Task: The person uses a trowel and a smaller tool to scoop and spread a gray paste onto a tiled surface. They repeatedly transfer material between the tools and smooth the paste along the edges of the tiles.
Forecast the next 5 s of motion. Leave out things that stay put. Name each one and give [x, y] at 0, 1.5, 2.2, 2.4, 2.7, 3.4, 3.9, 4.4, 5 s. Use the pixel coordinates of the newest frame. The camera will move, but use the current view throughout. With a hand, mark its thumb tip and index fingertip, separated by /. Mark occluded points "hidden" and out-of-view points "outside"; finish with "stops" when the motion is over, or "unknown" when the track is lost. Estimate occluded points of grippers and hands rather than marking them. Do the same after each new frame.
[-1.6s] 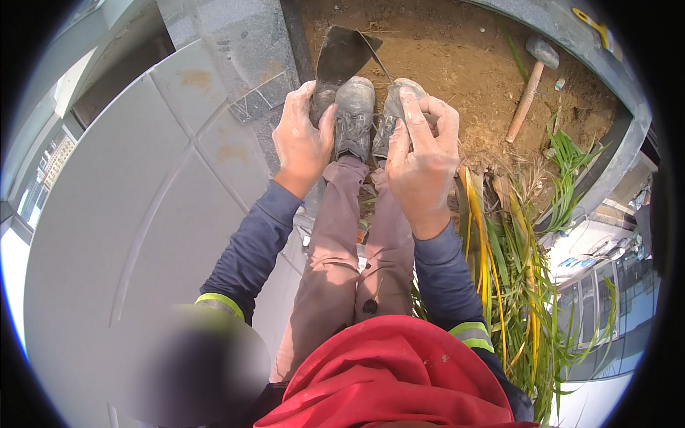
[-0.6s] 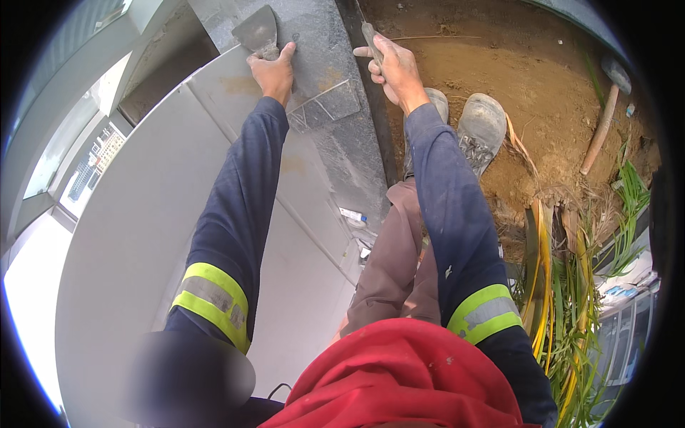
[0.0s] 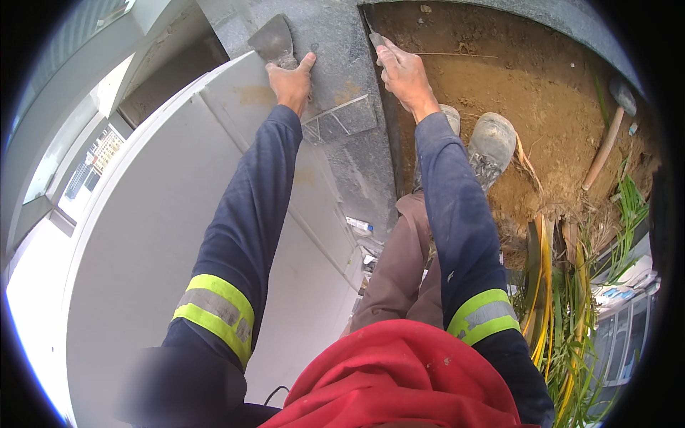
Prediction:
wide metal putty knife: [276, 47] [282, 50] [462, 163] [467, 149] [489, 144] [500, 130] [534, 163] [512, 170] [490, 163]
narrow metal scraper: [376, 37] [426, 95] [492, 160] [504, 174] [514, 186] [526, 192] [549, 204] [521, 207] [568, 202]
left hand: [308, 58]/[278, 62] [308, 58]/[282, 66] [449, 199]/[451, 176] [453, 191]/[453, 166] [475, 194]/[475, 163] [473, 175]/[472, 139] [499, 205]/[500, 169] [483, 212]/[489, 174] [466, 198]/[472, 167]
right hand: [378, 48]/[376, 40] [435, 109]/[436, 98] [504, 183]/[488, 186] [522, 200]/[501, 197] [527, 212]/[507, 201] [521, 218]/[527, 198] [529, 231]/[548, 197] [513, 222]/[533, 194] [565, 224]/[541, 209]

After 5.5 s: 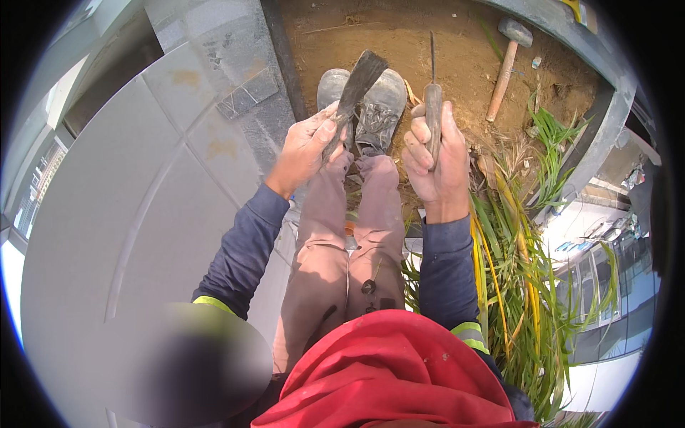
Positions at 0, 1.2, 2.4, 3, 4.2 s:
wide metal putty knife: [354, 93] [345, 99] [340, 99] [343, 86] [351, 100]
narrow metal scraper: [433, 96] [400, 138] [372, 109] [386, 113] [403, 116]
left hand: [334, 120]/[349, 105] [321, 121]/[346, 130] [346, 136]/[329, 113] [342, 131]/[329, 114] [351, 141]/[337, 124]
right hand: [444, 107]/[415, 110] [392, 170]/[411, 138] [384, 133]/[378, 111] [393, 140]/[386, 118] [413, 137]/[398, 126]

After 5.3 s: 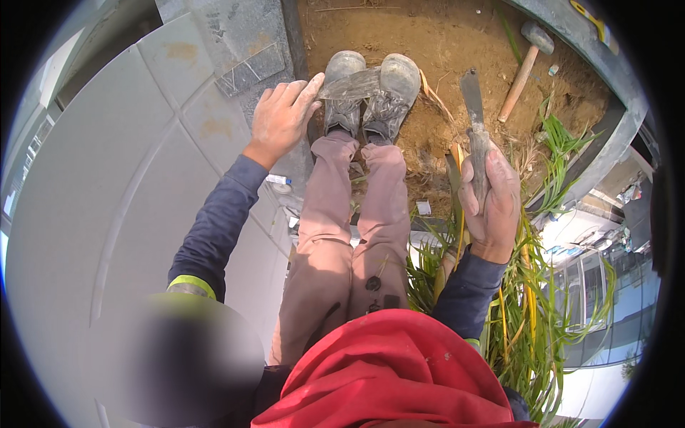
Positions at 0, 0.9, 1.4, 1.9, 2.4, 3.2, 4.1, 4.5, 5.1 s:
wide metal putty knife: [342, 88] [364, 77] [349, 82] [389, 88] [341, 85] [324, 80] [315, 75] [346, 86] [358, 68]
narrow metal scraper: [477, 131] [403, 113] [391, 103] [368, 110] [400, 104] [450, 120] [410, 89] [362, 132] [345, 105]
left hand: [314, 107]/[323, 77] [369, 119]/[343, 98] [358, 126]/[335, 102] [366, 136]/[345, 110] [348, 120]/[322, 100] [317, 115]/[315, 101] [305, 108]/[328, 99] [319, 124]/[317, 133] [349, 122]/[350, 102]
right hand: [489, 151]/[459, 137] [404, 139]/[400, 120] [392, 129]/[387, 121] [382, 133]/[375, 114] [404, 125]/[393, 117] [456, 136]/[435, 129] [423, 100]/[404, 100] [405, 136]/[374, 132] [353, 122]/[345, 127]

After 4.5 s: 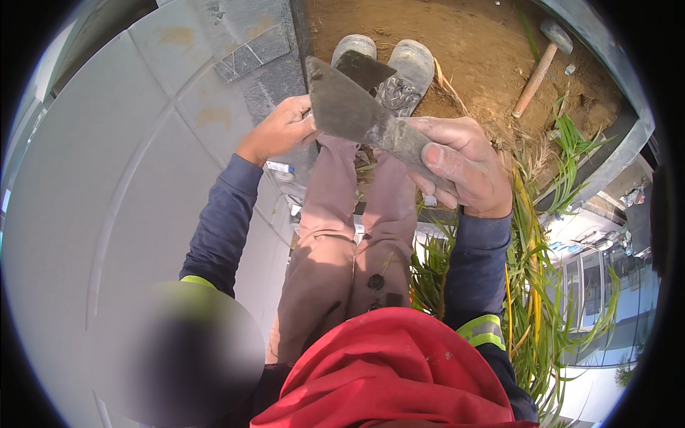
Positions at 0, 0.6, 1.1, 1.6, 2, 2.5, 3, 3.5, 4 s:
wide metal putty knife: [359, 72] [371, 53] [337, 70] [364, 58] [357, 48] [342, 55] [351, 63] [221, 18] outside
narrow metal scraper: [380, 126] [359, 93] [425, 85] [403, 56] [386, 117] [444, 89] [436, 76] [369, 8] outside
left hand: [327, 113]/[324, 122] [360, 112]/[361, 89] [329, 100]/[338, 92] [335, 95]/[334, 63] [335, 90]/[336, 64] [324, 95]/[310, 54] [331, 103]/[321, 57] [243, 39]/[215, 33] [239, 3]/[213, 5]
right hand: [431, 134]/[392, 126] [367, 113]/[357, 118] [422, 112]/[427, 92] [411, 89]/[415, 58] [402, 139]/[406, 108] [450, 135]/[457, 105] [444, 113]/[449, 84] [385, 24]/[372, 13] outside

